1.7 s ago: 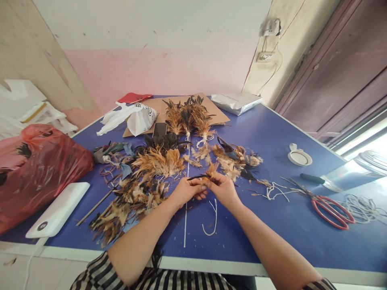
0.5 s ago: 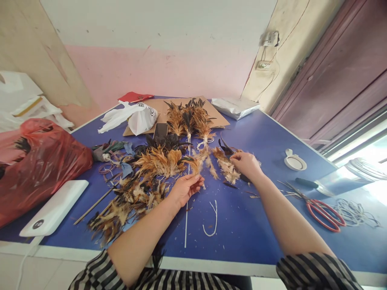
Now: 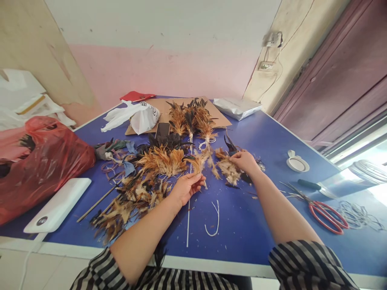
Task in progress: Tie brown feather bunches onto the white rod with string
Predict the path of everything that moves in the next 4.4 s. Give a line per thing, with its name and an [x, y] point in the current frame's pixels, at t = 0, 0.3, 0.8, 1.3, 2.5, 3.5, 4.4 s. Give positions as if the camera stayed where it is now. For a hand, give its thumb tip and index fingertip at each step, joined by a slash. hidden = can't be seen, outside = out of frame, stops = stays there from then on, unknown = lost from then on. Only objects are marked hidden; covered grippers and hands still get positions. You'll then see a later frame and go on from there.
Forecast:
small brown feather bunch: [198, 162] [199, 162] [202, 160] [206, 154] [202, 152] [208, 158] [204, 156]
clump of loose tan feathers: [228, 169] [224, 174] [223, 181] [222, 182] [224, 178] stops
left hand: [201, 176]/[203, 177] [202, 176]/[205, 176] [207, 171]/[208, 169] [213, 163]/[213, 162] [208, 160]/[207, 160] [215, 166]/[216, 165] [211, 164]/[212, 163]
right hand: [231, 160]/[231, 161] [231, 163]/[231, 165] [222, 173]/[223, 173] [221, 171]/[220, 169] [226, 170]/[225, 172] [223, 167]/[223, 164] [231, 166]/[234, 157]

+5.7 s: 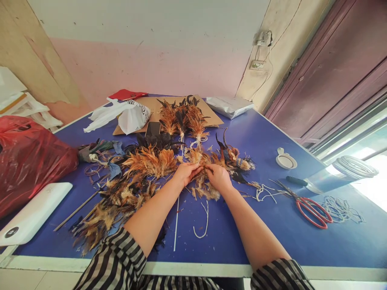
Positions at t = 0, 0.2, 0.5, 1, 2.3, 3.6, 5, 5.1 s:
small brown feather bunch: [195, 158] [192, 156] [184, 147] [187, 146] [200, 158] [189, 161] [193, 165] [193, 165]
left hand: [201, 165]/[200, 164] [197, 162]/[197, 162] [192, 154]/[190, 155] [194, 153]/[195, 153] [210, 165]/[210, 165] [191, 171]/[193, 171] [195, 178]/[196, 178] [195, 178]/[196, 179]
right hand: [208, 170]/[205, 168] [218, 167]/[215, 164] [224, 161]/[223, 155] [213, 167]/[209, 164] [214, 166]/[211, 161] [205, 172]/[203, 166] [197, 176]/[199, 178] [197, 176]/[198, 177]

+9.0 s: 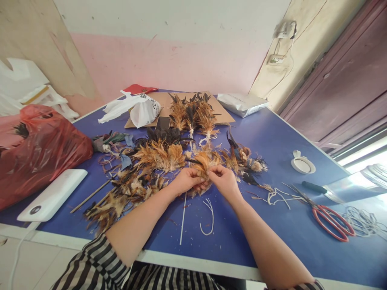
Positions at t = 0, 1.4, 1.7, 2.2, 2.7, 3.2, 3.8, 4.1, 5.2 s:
small brown feather bunch: [203, 164] [205, 161] [206, 163] [209, 164] [208, 164] [203, 161] [182, 152] [186, 152] [196, 157]
clump of loose tan feathers: [202, 187] [202, 187] [202, 187] [202, 187] [202, 187] [202, 187] [203, 177] [206, 169] [214, 165]
left hand: [208, 180]/[207, 182] [207, 177]/[207, 179] [208, 179]/[207, 184] [210, 179]/[211, 182] [209, 177]/[209, 182] [203, 171]/[206, 172] [189, 158]/[191, 158] [192, 160]/[194, 160] [200, 166]/[202, 165]
right hand: [208, 172]/[209, 174] [208, 171]/[211, 173] [206, 175]/[206, 174] [206, 172]/[205, 172] [206, 173]/[205, 174] [203, 176]/[209, 155] [214, 187]/[205, 181] [211, 175]/[208, 177] [213, 196]/[213, 198]

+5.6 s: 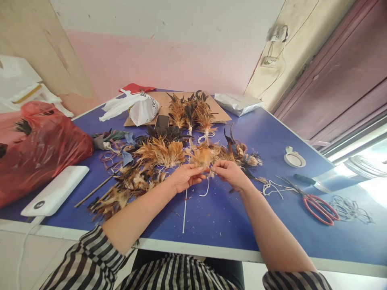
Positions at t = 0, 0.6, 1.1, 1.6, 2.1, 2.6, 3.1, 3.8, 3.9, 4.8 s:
small brown feather bunch: [203, 157] [204, 159] [215, 182] [197, 156] [204, 165] [208, 168] [208, 175] [222, 194] [219, 180] [222, 193]
short white string: [207, 185] [206, 177] [216, 205] stops
left hand: [204, 169]/[208, 168] [204, 172]/[206, 174] [214, 191]/[214, 195] [201, 167]/[203, 166] [205, 175]/[207, 177] [209, 180]/[208, 183] [209, 182]/[205, 187] [215, 196]/[211, 198] [212, 187]/[208, 187] [210, 192]/[209, 194]
right hand: [212, 168]/[214, 171] [213, 167]/[215, 170] [242, 155]/[245, 157] [234, 158]/[236, 162] [222, 163]/[224, 167] [223, 162]/[225, 166] [212, 172]/[211, 170] [211, 172]/[209, 172] [212, 170]/[210, 169] [212, 176]/[211, 176]

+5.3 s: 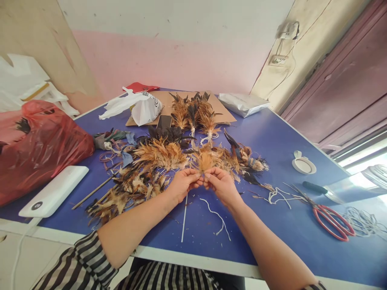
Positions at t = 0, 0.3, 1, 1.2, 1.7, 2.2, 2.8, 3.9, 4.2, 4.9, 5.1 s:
small brown feather bunch: [204, 164] [205, 167] [203, 177] [204, 176] [202, 180] [201, 176] [206, 180] [204, 180] stops
left hand: [202, 175]/[200, 176] [204, 178]/[200, 178] [204, 182]/[202, 183] [204, 182]/[202, 184] [201, 185]/[197, 187] [202, 180]/[201, 183] [204, 183]/[203, 186] [204, 180]/[201, 180] stops
right hand: [207, 174]/[206, 175] [203, 179]/[201, 179] [206, 182]/[199, 181] [205, 182]/[199, 181] [207, 181]/[202, 181] [205, 183]/[201, 185] [207, 185]/[203, 178] [207, 176]/[206, 171] [204, 180]/[201, 177] [206, 180]/[204, 181] [205, 182]/[202, 179]

